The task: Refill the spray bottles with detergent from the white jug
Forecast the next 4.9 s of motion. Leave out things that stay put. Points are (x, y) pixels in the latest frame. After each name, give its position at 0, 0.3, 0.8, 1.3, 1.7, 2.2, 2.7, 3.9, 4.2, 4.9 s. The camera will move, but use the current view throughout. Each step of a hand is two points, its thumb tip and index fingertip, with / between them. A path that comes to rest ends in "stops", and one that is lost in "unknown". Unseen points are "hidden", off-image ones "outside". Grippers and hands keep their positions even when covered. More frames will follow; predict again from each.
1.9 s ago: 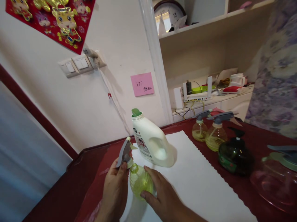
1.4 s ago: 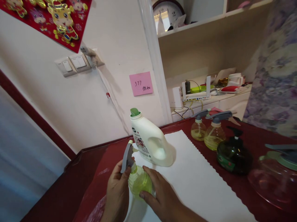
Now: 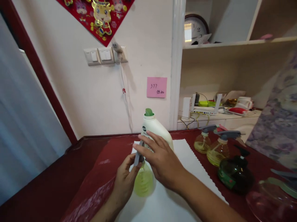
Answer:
yellow translucent spray bottle: (144, 181) (141, 184) (141, 183) (141, 183) (142, 183) (142, 182) (141, 186) (139, 186) stops
gray trigger spray head: (140, 152) (139, 158) (141, 160) (138, 161) (138, 162) (140, 160) stops
left hand: (141, 160)/(141, 155) (142, 166)/(141, 156) (147, 173)/(146, 162) (147, 174)/(145, 162) (148, 176)/(146, 165) (147, 174)/(145, 163) (147, 168)/(143, 164) (149, 167)/(143, 162) (145, 169)/(146, 164) (148, 171)/(144, 159)
right hand: (149, 157)/(135, 147) (141, 158)/(136, 156) (145, 161)/(142, 162) (144, 161)/(141, 164) (145, 162)/(143, 165) (143, 161)/(143, 162) (145, 163)/(144, 162) (145, 162)/(144, 161) stops

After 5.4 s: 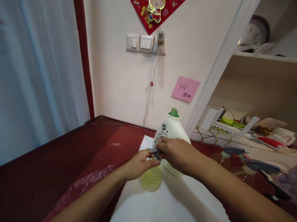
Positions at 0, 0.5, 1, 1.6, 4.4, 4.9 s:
yellow translucent spray bottle: (151, 176) (152, 176) (152, 177) (152, 177) (209, 160) (211, 162)
gray trigger spray head: (155, 152) (156, 152) (155, 152) (156, 152) (218, 146) (223, 148)
right hand: (162, 157)/(160, 155) (162, 155)/(160, 154) (161, 156)/(159, 154) (161, 156)/(159, 154) (202, 160)/(211, 155) unknown

